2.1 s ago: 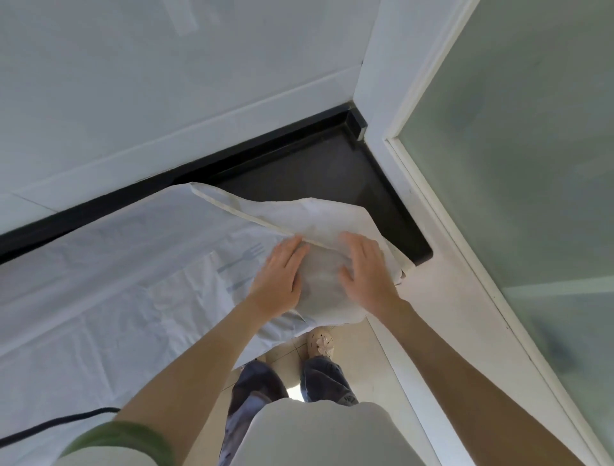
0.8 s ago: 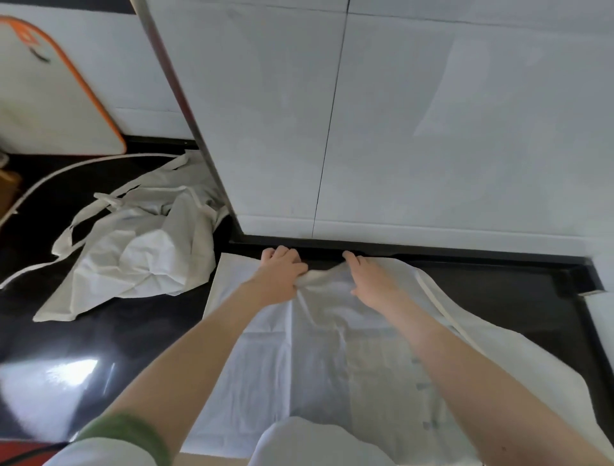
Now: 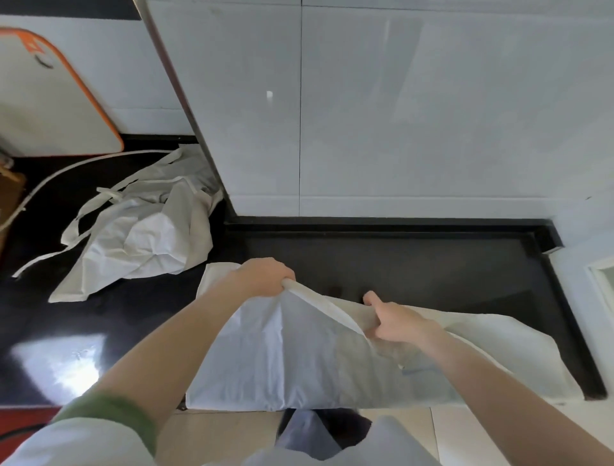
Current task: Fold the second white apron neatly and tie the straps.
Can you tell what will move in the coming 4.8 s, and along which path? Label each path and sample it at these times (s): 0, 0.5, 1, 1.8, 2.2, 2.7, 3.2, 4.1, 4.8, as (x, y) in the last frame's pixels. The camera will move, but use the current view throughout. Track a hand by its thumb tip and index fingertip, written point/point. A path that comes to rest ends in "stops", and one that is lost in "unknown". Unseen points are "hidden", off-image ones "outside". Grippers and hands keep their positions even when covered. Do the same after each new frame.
white apron with cutlery print: (350, 356) (365, 336) (360, 332) (348, 335) (351, 342) (336, 312) (336, 305) (339, 311) (343, 325)
left hand: (282, 283)/(292, 287) (298, 239)/(283, 266) (251, 271)/(214, 263) (276, 266)/(273, 237) (282, 264)/(281, 262) (261, 240)/(270, 231) (351, 295)/(339, 254) (332, 336)/(329, 325) (281, 405)/(287, 415)
right hand: (374, 328)/(367, 309) (393, 249)/(399, 245) (371, 271)/(369, 248) (344, 311)/(352, 317) (418, 278)/(420, 275) (418, 253)/(421, 245) (416, 291)/(425, 268) (436, 387)/(434, 410) (420, 402)/(412, 401)

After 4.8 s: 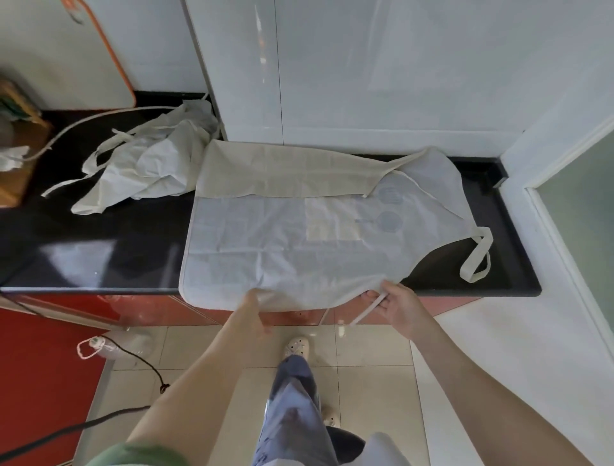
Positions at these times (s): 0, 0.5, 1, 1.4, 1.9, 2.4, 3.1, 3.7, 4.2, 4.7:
white apron with cutlery print: (317, 226) (321, 203) (318, 196) (322, 206) (317, 216) (319, 217) (315, 223) (314, 221) (322, 221) (315, 221)
left hand: (265, 295)/(270, 305) (217, 232)/(211, 240) (280, 210)/(272, 185) (324, 206)/(329, 182) (317, 227)/(323, 201) (331, 231)/(330, 191) (342, 244)/(344, 199) (343, 244)/(342, 198) (342, 244)/(341, 197) (397, 235)/(397, 200)
right hand: (379, 284)/(373, 284) (381, 228)/(382, 229) (357, 206)/(360, 203) (372, 203)/(382, 189) (366, 209)/(375, 188) (365, 202)/(370, 204) (353, 216)/(360, 197) (366, 207)/(369, 211) (469, 189)/(466, 187) (461, 233)/(491, 228)

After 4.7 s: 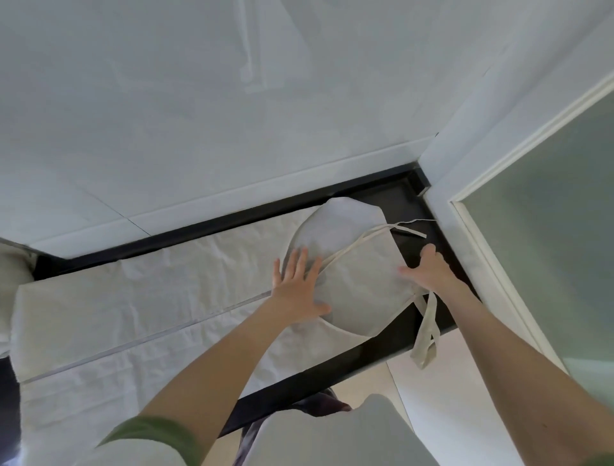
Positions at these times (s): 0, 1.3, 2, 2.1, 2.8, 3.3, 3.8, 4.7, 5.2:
white apron with cutlery print: (225, 312) (195, 331) (193, 321) (192, 319) (198, 318) (214, 314) (215, 318) (214, 315) (221, 317)
left hand: (328, 303)/(317, 254) (284, 294)/(287, 290) (291, 239)/(286, 249) (279, 241)/(280, 248) (271, 229)/(268, 229) (305, 204)/(307, 210) (277, 252)/(287, 253) (305, 241)/(309, 253) (307, 235)/(302, 233)
right hand: (396, 271)/(425, 251) (321, 322)/(320, 309) (321, 265)/(324, 235) (313, 264)/(320, 230) (316, 251)/(313, 234) (331, 246)/(334, 257) (294, 265)/(309, 248) (322, 241)/(315, 246) (335, 249)/(333, 251)

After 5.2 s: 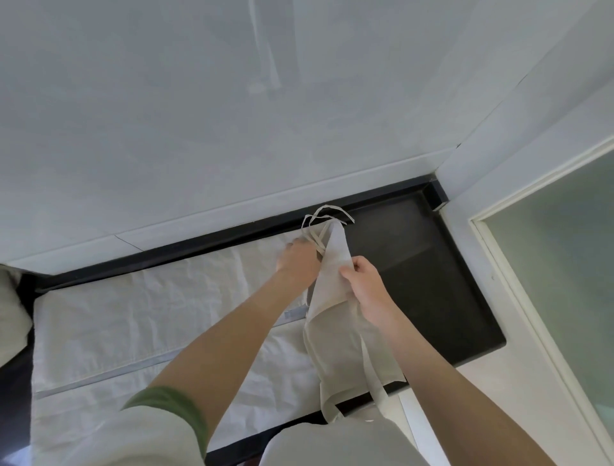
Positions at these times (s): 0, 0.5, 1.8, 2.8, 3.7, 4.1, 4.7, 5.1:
white apron with cutlery print: (216, 341) (216, 340) (211, 348) (208, 349) (210, 351) (193, 361) (204, 357) (202, 351)
left hand: (311, 252)/(306, 248) (321, 247)/(309, 248) (195, 298)/(205, 306) (198, 301)/(193, 297) (201, 298)/(195, 297) (210, 282)/(198, 283) (244, 271)/(237, 269) (279, 287)/(277, 286)
right hand: (342, 269)/(340, 271) (365, 270)/(368, 270) (313, 252)/(312, 249) (278, 271)/(268, 263) (211, 309)/(208, 307) (226, 277)/(231, 294) (313, 243)/(311, 251) (316, 234)/(312, 248)

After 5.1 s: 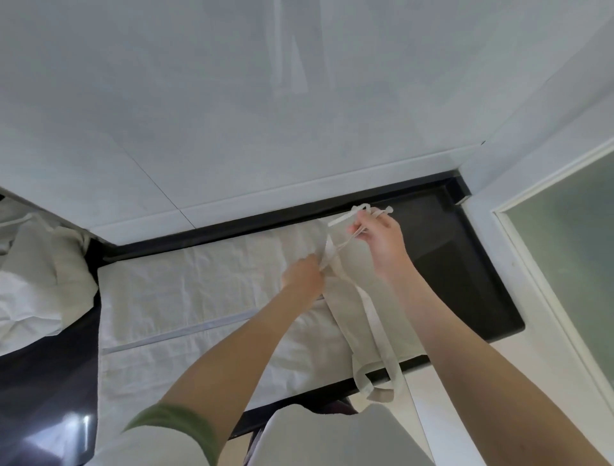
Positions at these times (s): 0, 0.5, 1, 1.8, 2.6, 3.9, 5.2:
white apron with cutlery print: (249, 317) (251, 318) (248, 321) (255, 320) (260, 316) (266, 312) (275, 312)
left hand: (315, 267)/(313, 267) (313, 258)/(319, 277) (298, 248)/(318, 279) (223, 281)/(196, 286) (248, 280)/(249, 280) (221, 292)/(205, 270) (239, 248)/(236, 239)
right hand: (355, 215)/(353, 226) (346, 317)/(358, 317) (297, 275)/(286, 272) (316, 285)/(323, 276) (325, 289)/(331, 277) (348, 270)/(348, 272) (337, 231)/(328, 224)

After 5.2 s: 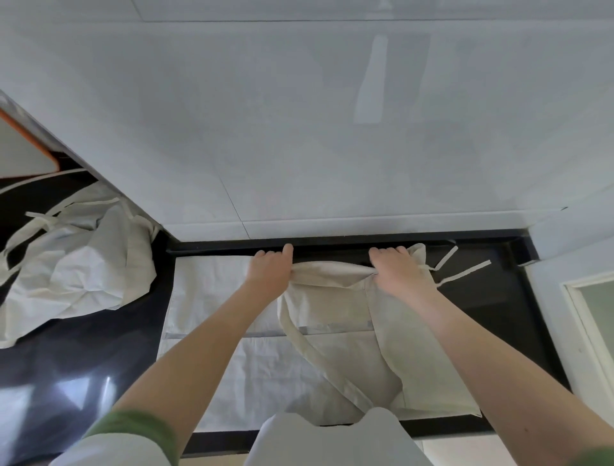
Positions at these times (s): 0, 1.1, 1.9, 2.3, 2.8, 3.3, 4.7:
white apron with cutlery print: (307, 336) (300, 326) (306, 329) (305, 325) (261, 323) (257, 323) (264, 335)
left hand: (285, 266)/(284, 256) (275, 298)/(286, 283) (306, 280)/(289, 292) (296, 274)/(282, 289) (321, 301)/(316, 282) (340, 305)/(349, 293) (342, 253)/(332, 277)
right hand: (384, 269)/(376, 260) (369, 337)/(373, 329) (439, 290)/(430, 297) (446, 288)/(438, 295) (399, 286)/(388, 275) (392, 342)/(400, 317) (335, 350)/(326, 364)

